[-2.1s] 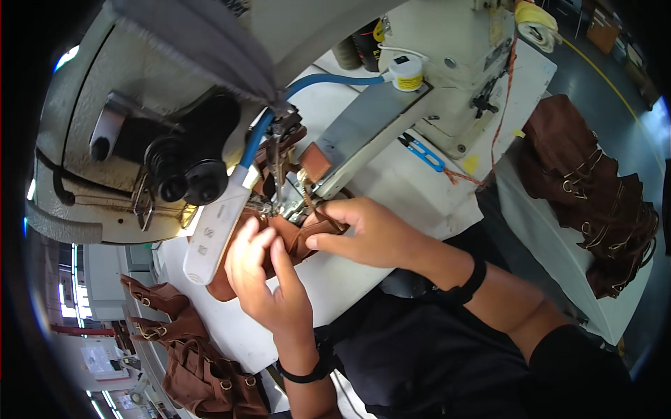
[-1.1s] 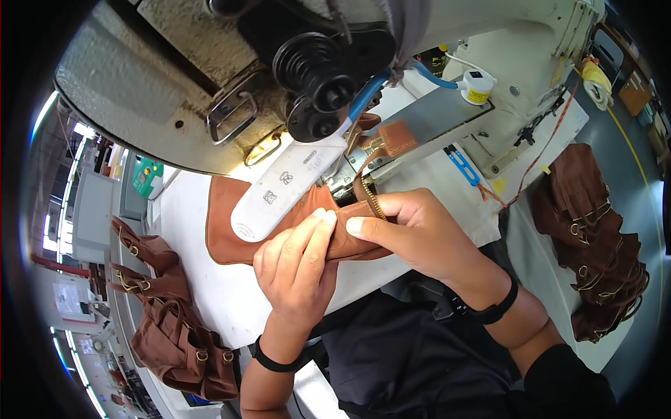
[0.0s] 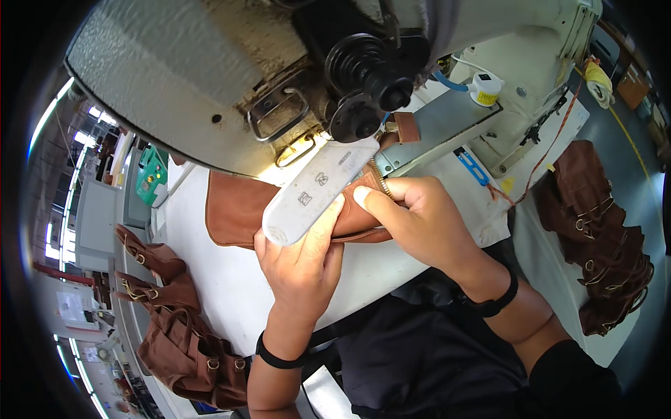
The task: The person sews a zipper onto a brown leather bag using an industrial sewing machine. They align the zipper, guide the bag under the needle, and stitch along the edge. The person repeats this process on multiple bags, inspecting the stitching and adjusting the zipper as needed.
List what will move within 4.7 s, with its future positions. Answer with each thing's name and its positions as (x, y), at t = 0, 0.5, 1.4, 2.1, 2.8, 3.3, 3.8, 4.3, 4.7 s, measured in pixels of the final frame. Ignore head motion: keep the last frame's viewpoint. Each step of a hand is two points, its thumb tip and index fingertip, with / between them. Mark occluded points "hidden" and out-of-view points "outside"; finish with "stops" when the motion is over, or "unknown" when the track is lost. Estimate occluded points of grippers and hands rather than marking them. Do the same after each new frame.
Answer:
brown leather bag with gold zipper: (288, 206) (295, 203) (286, 201) (279, 200) (344, 175) (326, 180) (332, 181) (337, 184) (338, 183)
left hand: (325, 237)/(334, 201) (323, 235)/(334, 202) (325, 234)/(331, 201) (321, 231)/(326, 197) (363, 212)/(321, 181) (326, 224)/(321, 222) (361, 254)/(361, 251) (363, 219)/(328, 192) (322, 223)/(327, 202)
right hand: (367, 196)/(365, 204) (378, 167)/(361, 176) (367, 189)/(366, 182) (366, 186)/(371, 187) (376, 201)/(373, 188) (343, 143)/(354, 135) (342, 148)/(352, 137) (348, 153)/(359, 142) (356, 158)/(372, 153)

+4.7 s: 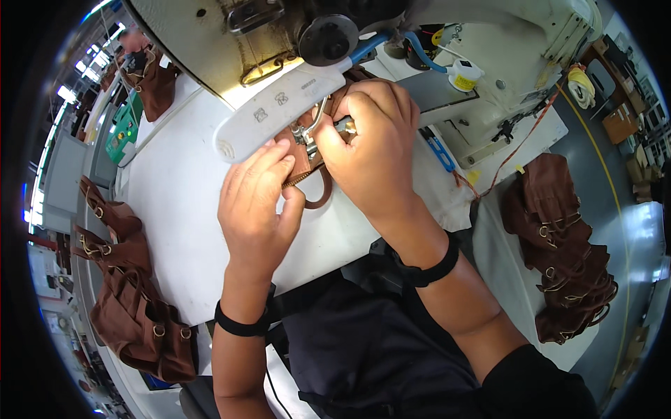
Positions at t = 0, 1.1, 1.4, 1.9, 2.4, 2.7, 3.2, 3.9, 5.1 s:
brown leather bag with gold zipper: (302, 141) (261, 104) (254, 110) (254, 107) (251, 111) (317, 156) (316, 166) (316, 165) (306, 162)
left hand: (280, 182)/(288, 158) (295, 182)/(297, 150) (288, 182)/(297, 152) (295, 186)/(302, 158) (291, 186)/(301, 159) (290, 185)/(300, 157) (287, 187)/(304, 157) (288, 187)/(305, 155) (291, 186)/(297, 163)
right hand: (324, 119)/(340, 116) (331, 122)/(348, 119) (467, 93)/(464, 78) outside (595, 23)/(589, 25) outside (601, 26)/(593, 24) (597, 34)/(586, 32) (538, 172)/(515, 165)

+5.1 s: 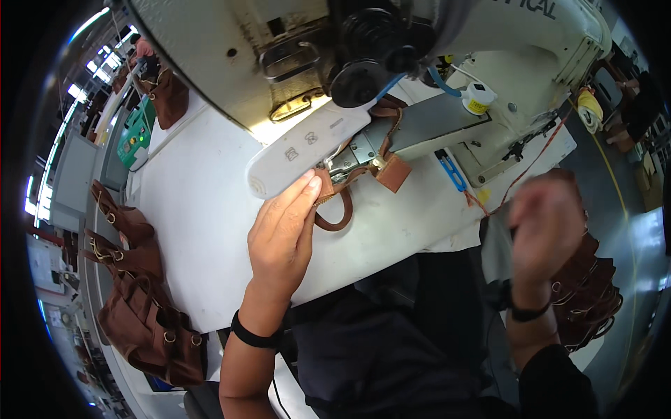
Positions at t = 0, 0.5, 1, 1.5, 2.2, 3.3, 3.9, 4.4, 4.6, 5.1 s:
brown leather bag with gold zipper: (325, 182) (331, 184) (312, 176) (313, 173) (272, 121) (278, 103) (276, 105) (198, 201) (209, 205) (207, 212)
blue thread snips: (452, 171) (452, 171) (452, 171) (452, 171) (452, 171) (452, 171) (452, 171) (452, 171) (452, 171) (393, 190)
left hand: (310, 204)/(317, 183) (309, 207)/(320, 185) (311, 204)/(316, 181) (308, 194)/(314, 172) (305, 196)/(311, 169) (323, 204)/(310, 132) (297, 152)/(311, 137) (237, 228)/(237, 199) (244, 240)/(236, 213) (247, 251)/(241, 243)
right hand: (547, 196)/(526, 190) (338, 189)/(331, 196) (336, 185)/(333, 197) (336, 174)/(335, 194) (515, 171)/(488, 182) (604, 59)/(603, 56) (597, 12)/(591, 11) (598, 21)/(591, 16) (609, 32)/(607, 28) (450, 170)/(447, 152)

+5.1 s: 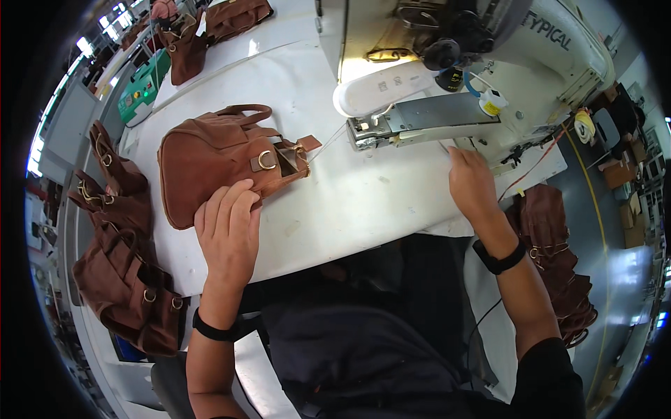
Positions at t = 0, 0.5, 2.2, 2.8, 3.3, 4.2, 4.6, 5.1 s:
brown leather bag with gold zipper: (218, 162) (217, 164) (182, 189) (176, 192) (176, 191) (175, 186) (172, 186) (165, 198)
blue thread snips: (406, 168) (340, 177) (434, 174) stops
left hand: (253, 208)/(251, 196) (251, 208)/(250, 196) (117, 259)/(114, 248) (116, 218)/(125, 200) (121, 218)/(130, 201) (113, 222)/(122, 217) (106, 232)/(111, 208) (162, 239)/(156, 221)
right hand: (452, 164)/(452, 148) (321, 178)/(324, 183) (431, 168)/(431, 166) stops

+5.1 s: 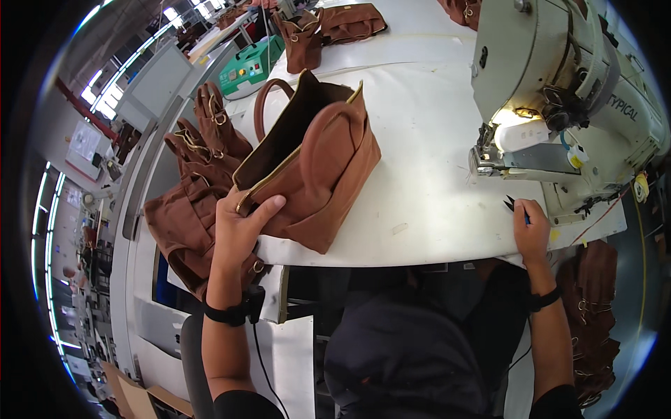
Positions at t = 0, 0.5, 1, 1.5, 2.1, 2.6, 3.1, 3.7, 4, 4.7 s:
brown leather bag with gold zipper: (309, 168) (325, 184) (324, 186) (321, 183) (345, 144) (348, 39) (343, 48) stops
blue thread snips: (521, 212) (521, 211) (521, 210) (521, 212) (515, 217) (517, 220) (515, 194) stops
left hand: (279, 204)/(275, 187) (280, 201)/(284, 181) (239, 186)/(269, 178) (233, 199)/(257, 194) (297, 160)/(296, 158) (353, 64)/(337, 35) (406, 168)/(392, 136) (425, 143)/(424, 173) (430, 130)/(429, 153) (432, 129)/(431, 153)
right hand: (519, 203)/(518, 204) (521, 203)/(520, 203) (520, 203)/(520, 203) (520, 204)/(519, 205) (516, 209)/(515, 208) (518, 210)/(517, 212) (513, 201)/(520, 186) unknown

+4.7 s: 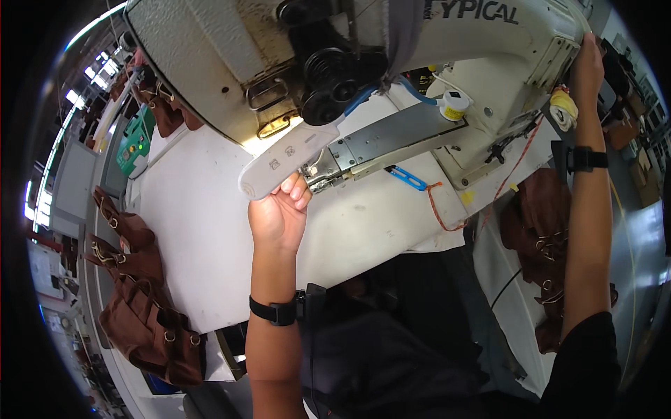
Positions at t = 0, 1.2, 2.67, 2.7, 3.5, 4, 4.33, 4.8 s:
brown leather bag with gold zipper: (125, 218) (125, 218) (247, 227) (247, 225) (266, 225) (248, 226) (243, 232) (251, 235)
left hand: (264, 159)/(269, 188) (231, 284)/(223, 270) (205, 236)/(214, 234) (200, 233)/(208, 232) (215, 252)/(224, 254) (192, 245)/(199, 244) (192, 261)/(193, 254) (206, 281)/(205, 277)
right hand: (580, 27)/(579, 26) (578, 178)/(563, 177) (445, 295)/(446, 296) (445, 295)/(446, 296) (446, 307)/(449, 309) (447, 307)/(451, 309) (449, 305)/(452, 308) (445, 310)/(447, 312)

